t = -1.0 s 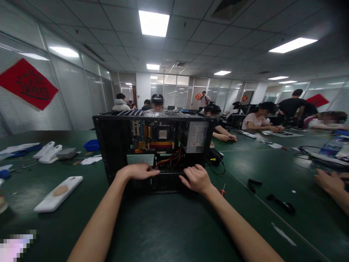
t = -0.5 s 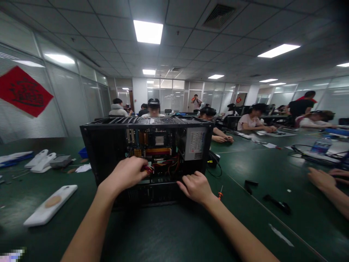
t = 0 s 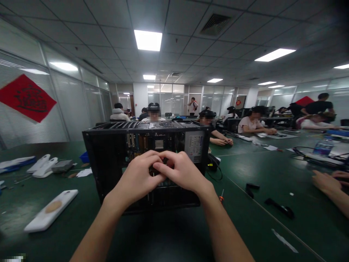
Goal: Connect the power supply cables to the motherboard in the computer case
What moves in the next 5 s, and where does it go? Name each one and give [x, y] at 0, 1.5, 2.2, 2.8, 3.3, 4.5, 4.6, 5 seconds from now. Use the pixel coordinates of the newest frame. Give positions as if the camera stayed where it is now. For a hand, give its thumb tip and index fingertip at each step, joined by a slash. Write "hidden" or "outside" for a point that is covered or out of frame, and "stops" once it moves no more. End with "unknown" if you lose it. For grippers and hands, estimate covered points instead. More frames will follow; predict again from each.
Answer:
multicolored power cable bundle with black connector: [160, 166] [160, 162] [153, 164] [154, 167] [159, 163] [170, 159] [171, 159] [172, 161]
left hand: [163, 171]/[165, 170] [157, 167]/[158, 152] [147, 175]/[152, 157] [148, 177]/[155, 158] [154, 172]/[158, 152] [158, 160]/[160, 155] [158, 160]/[161, 155] [160, 162]/[163, 156]
right hand: [154, 167]/[154, 164] [161, 157]/[164, 168] [148, 170]/[146, 172] [149, 174]/[146, 176] [156, 169]/[151, 169] [167, 152]/[159, 156] [169, 152]/[162, 159] [170, 157]/[166, 158]

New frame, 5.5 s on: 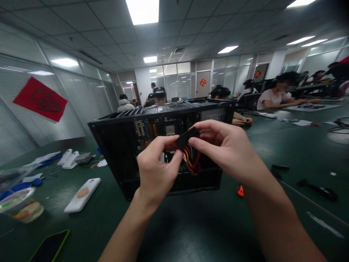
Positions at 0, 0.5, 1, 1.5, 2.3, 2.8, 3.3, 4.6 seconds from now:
multicolored power cable bundle with black connector: [189, 149] [186, 148] [170, 156] [171, 158] stops
left hand: [179, 148]/[179, 139] [178, 149]/[176, 140] [163, 148]/[165, 145] [166, 153]/[167, 151] [168, 153]/[167, 153] [166, 153]/[165, 151] [168, 154]/[168, 160] [169, 153]/[168, 159]
right hand: [187, 141]/[188, 132] [184, 139]/[178, 128] [175, 150]/[169, 143] [179, 154]/[176, 153] [177, 157]/[176, 158] [179, 156]/[176, 156] [174, 152]/[171, 153] [176, 151]/[175, 150]

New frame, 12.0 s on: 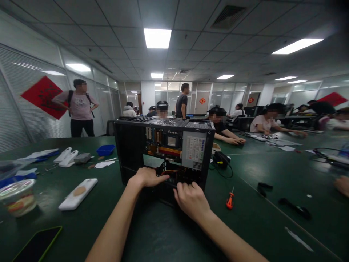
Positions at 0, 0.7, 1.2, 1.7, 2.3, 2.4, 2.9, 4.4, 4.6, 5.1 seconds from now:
multicolored power cable bundle with black connector: [172, 172] [172, 172] [162, 170] [166, 158] [183, 145] [183, 145] [181, 146] [180, 148] stops
left hand: [170, 176]/[158, 177] [178, 173]/[162, 178] [168, 177]/[157, 177] [166, 171]/[168, 171] [174, 168]/[177, 154] [174, 170]/[177, 154] [172, 173]/[177, 157] [167, 171]/[172, 156] [166, 170]/[171, 156] [167, 166]/[173, 148]
right hand: [178, 190]/[182, 193] [189, 176]/[190, 175] [188, 175]/[192, 179] [165, 172]/[162, 166] [172, 163]/[172, 168] [172, 164]/[171, 170] [169, 168]/[171, 174] [167, 170]/[162, 170] [165, 168]/[162, 169] [167, 163]/[164, 164]

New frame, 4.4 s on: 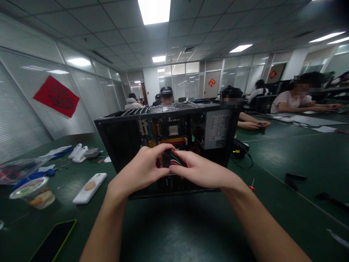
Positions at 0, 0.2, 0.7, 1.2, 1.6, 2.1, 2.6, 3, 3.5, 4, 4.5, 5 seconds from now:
multicolored power cable bundle with black connector: [173, 158] [172, 156] [174, 153] [184, 147] [177, 145] [177, 157] [178, 158] [177, 159] [176, 158] stops
left hand: [171, 169]/[176, 150] [169, 168]/[174, 150] [170, 163]/[177, 141] [174, 147]/[175, 141] [169, 145]/[170, 139] [168, 153]/[169, 149] [171, 153]/[173, 151] [170, 154]/[174, 152] [170, 153]/[170, 152] [169, 153]/[169, 152] [171, 154]/[170, 158] [172, 154]/[170, 157]
right hand: [169, 169]/[164, 168] [167, 166]/[164, 167] [170, 160]/[167, 161] [174, 144]/[175, 148] [185, 137]/[177, 130] [187, 152]/[184, 150] [185, 154]/[184, 154] [185, 155]/[184, 155] [184, 156]/[184, 156] [182, 157]/[182, 158] [180, 152]/[178, 152] [180, 152]/[178, 152]

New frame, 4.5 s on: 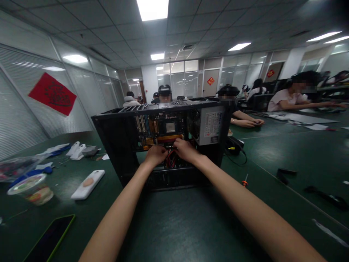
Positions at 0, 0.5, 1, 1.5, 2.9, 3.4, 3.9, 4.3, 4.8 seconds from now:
left hand: [168, 151]/[167, 154] [168, 151]/[167, 154] [168, 151]/[167, 154] [168, 151]/[167, 154] [167, 148]/[165, 150] [167, 148]/[165, 150] [168, 148]/[166, 150] [167, 148]/[165, 150] [163, 156]/[159, 163]
right hand: [176, 149]/[174, 149] [176, 149]/[175, 149] [176, 149]/[175, 149] [176, 149]/[175, 149] [176, 149]/[175, 148] [177, 147]/[176, 148] [178, 147]/[176, 148] [177, 147]/[176, 148] [182, 158]/[187, 159]

